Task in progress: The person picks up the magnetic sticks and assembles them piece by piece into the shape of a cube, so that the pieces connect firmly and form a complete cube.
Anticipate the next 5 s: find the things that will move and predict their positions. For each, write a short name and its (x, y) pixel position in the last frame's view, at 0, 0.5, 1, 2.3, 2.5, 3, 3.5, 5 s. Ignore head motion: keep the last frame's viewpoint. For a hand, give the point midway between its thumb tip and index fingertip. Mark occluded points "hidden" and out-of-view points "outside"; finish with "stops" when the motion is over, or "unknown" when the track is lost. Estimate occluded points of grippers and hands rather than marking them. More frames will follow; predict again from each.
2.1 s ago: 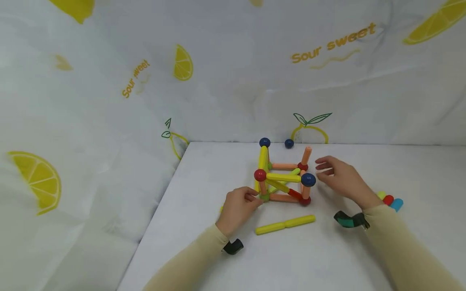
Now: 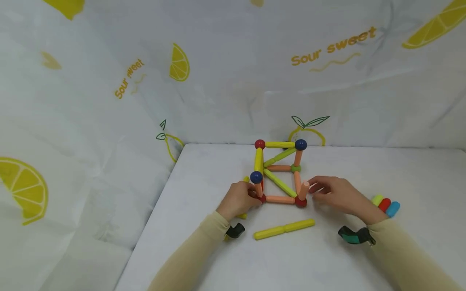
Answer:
dark blue magnetic ball: (285, 148) hidden hidden (309, 181) stops
long yellow magnetic stick: (247, 180) (247, 180) (247, 180) (245, 188) (244, 189) (242, 188) (246, 161) (285, 178)
left hand: (266, 199) (266, 201) (266, 199) (251, 188) (247, 186) (246, 187) (253, 162) (292, 181)
right hand: (314, 190) (303, 145) (305, 152) (313, 181) stops

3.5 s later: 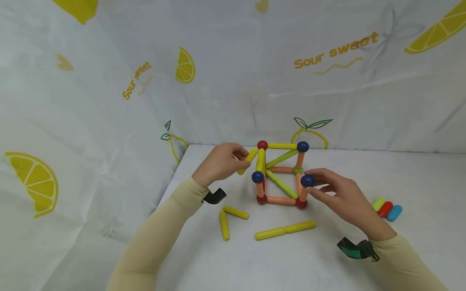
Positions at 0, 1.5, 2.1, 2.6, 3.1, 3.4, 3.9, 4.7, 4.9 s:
long yellow magnetic stick: (248, 161) (286, 179) stops
long yellow magnetic stick: (270, 234) (270, 234) (270, 234) (282, 232) (282, 231) (280, 220) (285, 219) (288, 208) (289, 211)
short lime magnetic stick: (378, 204) (378, 204) (378, 204) (375, 205) (350, 203) (318, 215) (307, 221) (303, 218) (302, 220)
left hand: (254, 162) (292, 181) (287, 222) (290, 235) (288, 233) (294, 222) (300, 221) (298, 211) (304, 217)
right hand: (313, 184) (312, 183) (359, 192) (382, 210) (352, 208) (322, 218) (308, 226) stops

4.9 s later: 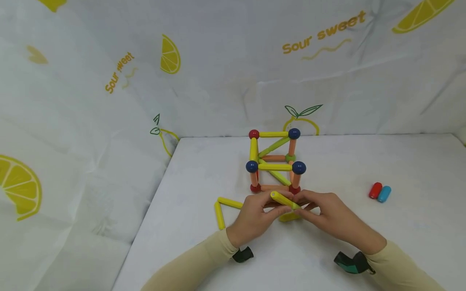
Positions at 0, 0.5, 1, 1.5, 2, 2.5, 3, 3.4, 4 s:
long yellow magnetic stick: (282, 199) (282, 197) (277, 183) (283, 181) (285, 176) (284, 176) (283, 177) (279, 178) (276, 178)
short lime magnetic stick: (295, 207) (295, 206) hidden hidden hidden hidden hidden (262, 184) (260, 181)
left hand: (297, 204) (296, 201) (285, 187) (285, 186) (284, 182) (281, 182) (279, 181) (267, 194) (257, 189)
right hand: (300, 210) (299, 208) (316, 168) (304, 169) (304, 170) (303, 171) (302, 171) (310, 155) (305, 162)

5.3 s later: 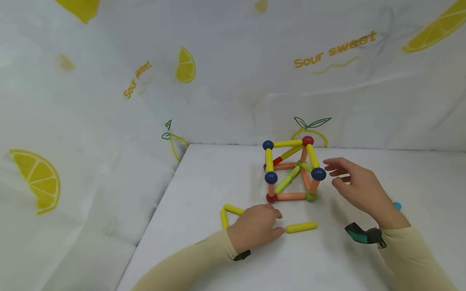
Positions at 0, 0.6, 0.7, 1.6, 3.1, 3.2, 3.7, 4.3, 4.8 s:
long yellow magnetic stick: (301, 227) (309, 205) (306, 186) (294, 175) (288, 173) stops
long yellow magnetic stick: (234, 209) (234, 209) (234, 209) (234, 209) (234, 209) (236, 212) (248, 209) (270, 213) (278, 215)
short red magnetic stick: (388, 202) (388, 202) (388, 202) (388, 202) hidden hidden (384, 201) (314, 215) (302, 219)
right hand: (332, 174) (323, 176) (323, 175) (325, 172) (356, 197) (372, 196) (388, 207) (315, 220) (302, 222)

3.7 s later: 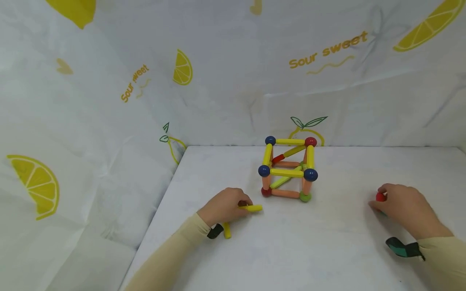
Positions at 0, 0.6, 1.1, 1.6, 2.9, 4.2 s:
long yellow magnetic stick: (250, 208) (271, 211) (278, 213) (285, 202) (282, 185) (280, 180)
short red magnetic stick: (381, 197) (313, 213) (302, 217) (299, 214) (301, 199) (296, 190)
left hand: (256, 212) (279, 216) (284, 216) (293, 205) (296, 191) (289, 187)
right hand: (385, 202) (314, 217) (301, 220) (301, 218) (322, 192) (308, 192)

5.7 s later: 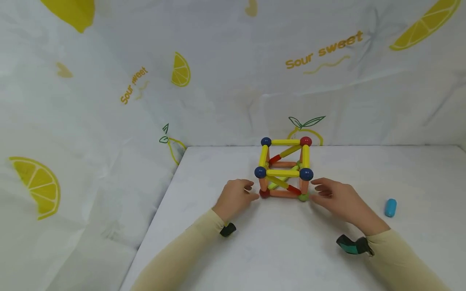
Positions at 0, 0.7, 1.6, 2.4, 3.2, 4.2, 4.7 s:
long yellow magnetic stick: (226, 219) (232, 223) (273, 211) (280, 198) (281, 161) (280, 157) (280, 157)
short light blue magnetic stick: (390, 208) (390, 211) (299, 212) (300, 210) (305, 149) (296, 148) (294, 149)
left hand: (262, 195) (240, 226) (284, 215) (284, 199) (286, 171) stops
right hand: (319, 193) (394, 214) (301, 216) (302, 214) (307, 154) (299, 152) (301, 144)

